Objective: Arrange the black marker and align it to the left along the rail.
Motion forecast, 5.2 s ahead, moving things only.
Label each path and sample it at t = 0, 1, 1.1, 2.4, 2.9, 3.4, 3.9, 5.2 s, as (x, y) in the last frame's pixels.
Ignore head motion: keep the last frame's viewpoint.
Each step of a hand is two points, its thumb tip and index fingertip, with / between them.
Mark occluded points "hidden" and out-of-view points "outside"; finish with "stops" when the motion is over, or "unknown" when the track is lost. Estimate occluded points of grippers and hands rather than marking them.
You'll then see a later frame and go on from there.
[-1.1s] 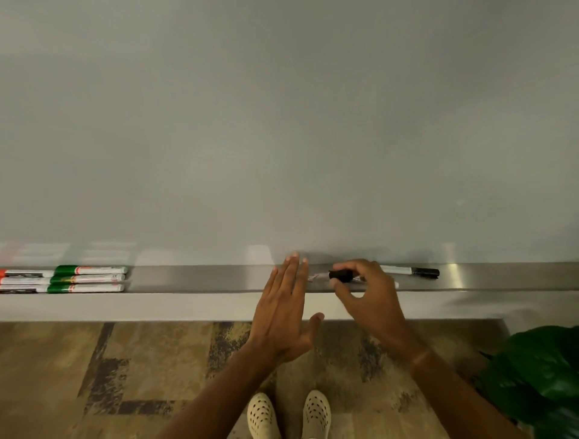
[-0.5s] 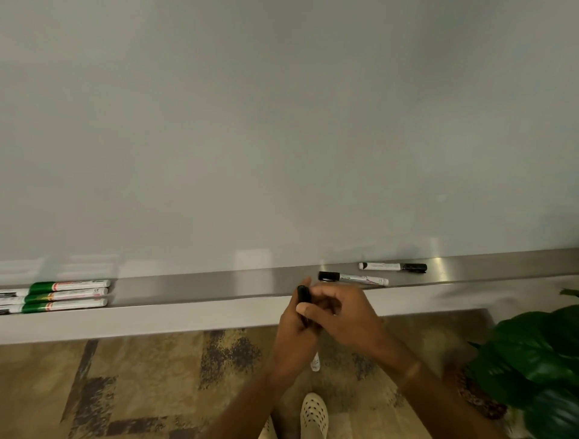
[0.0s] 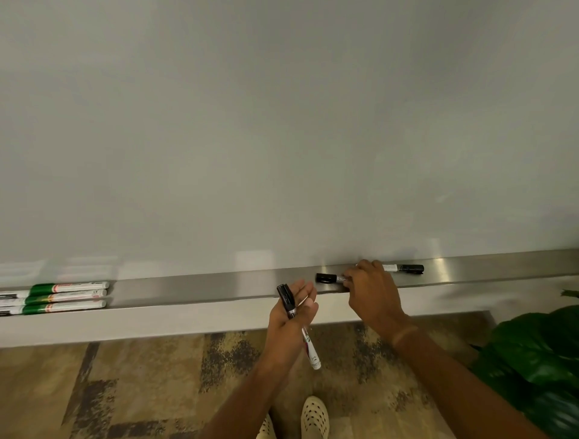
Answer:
white marker with black cap: (299, 327) (302, 328) (302, 328) (234, 328) (141, 330) (111, 306) stops
white marker with black cap: (348, 280) (310, 324) (310, 324) (245, 319) (160, 317) (129, 295) (131, 296) (133, 293)
white marker with black cap: (391, 268) (382, 272) (375, 276) (246, 309) (162, 304) (129, 286) (131, 288) (134, 285)
left hand: (311, 307)/(307, 285) (309, 301)/(313, 289) (308, 300)/(312, 288) (240, 294)/(246, 281) (156, 302)/(165, 294) (110, 336)/(96, 326) (111, 340)/(98, 330) (115, 351)/(99, 340)
right hand: (348, 282)/(345, 271) (373, 276)/(371, 268) (365, 283)/(363, 273) (243, 324)/(242, 320) (170, 326)/(176, 326) (145, 298)/(157, 290) (149, 295)/(157, 288) (148, 323)/(152, 289)

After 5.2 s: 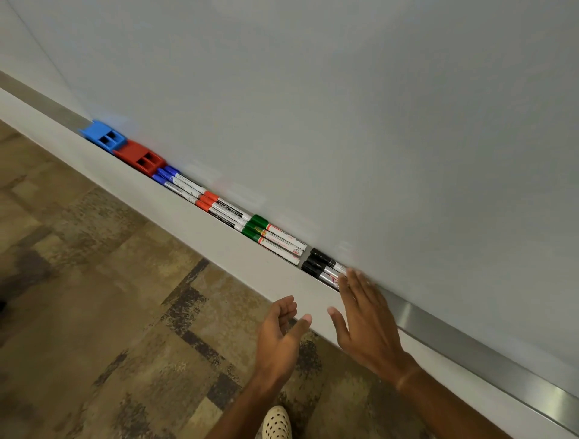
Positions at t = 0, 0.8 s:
left hand: (308, 317)/(295, 296) (316, 316)/(296, 274)

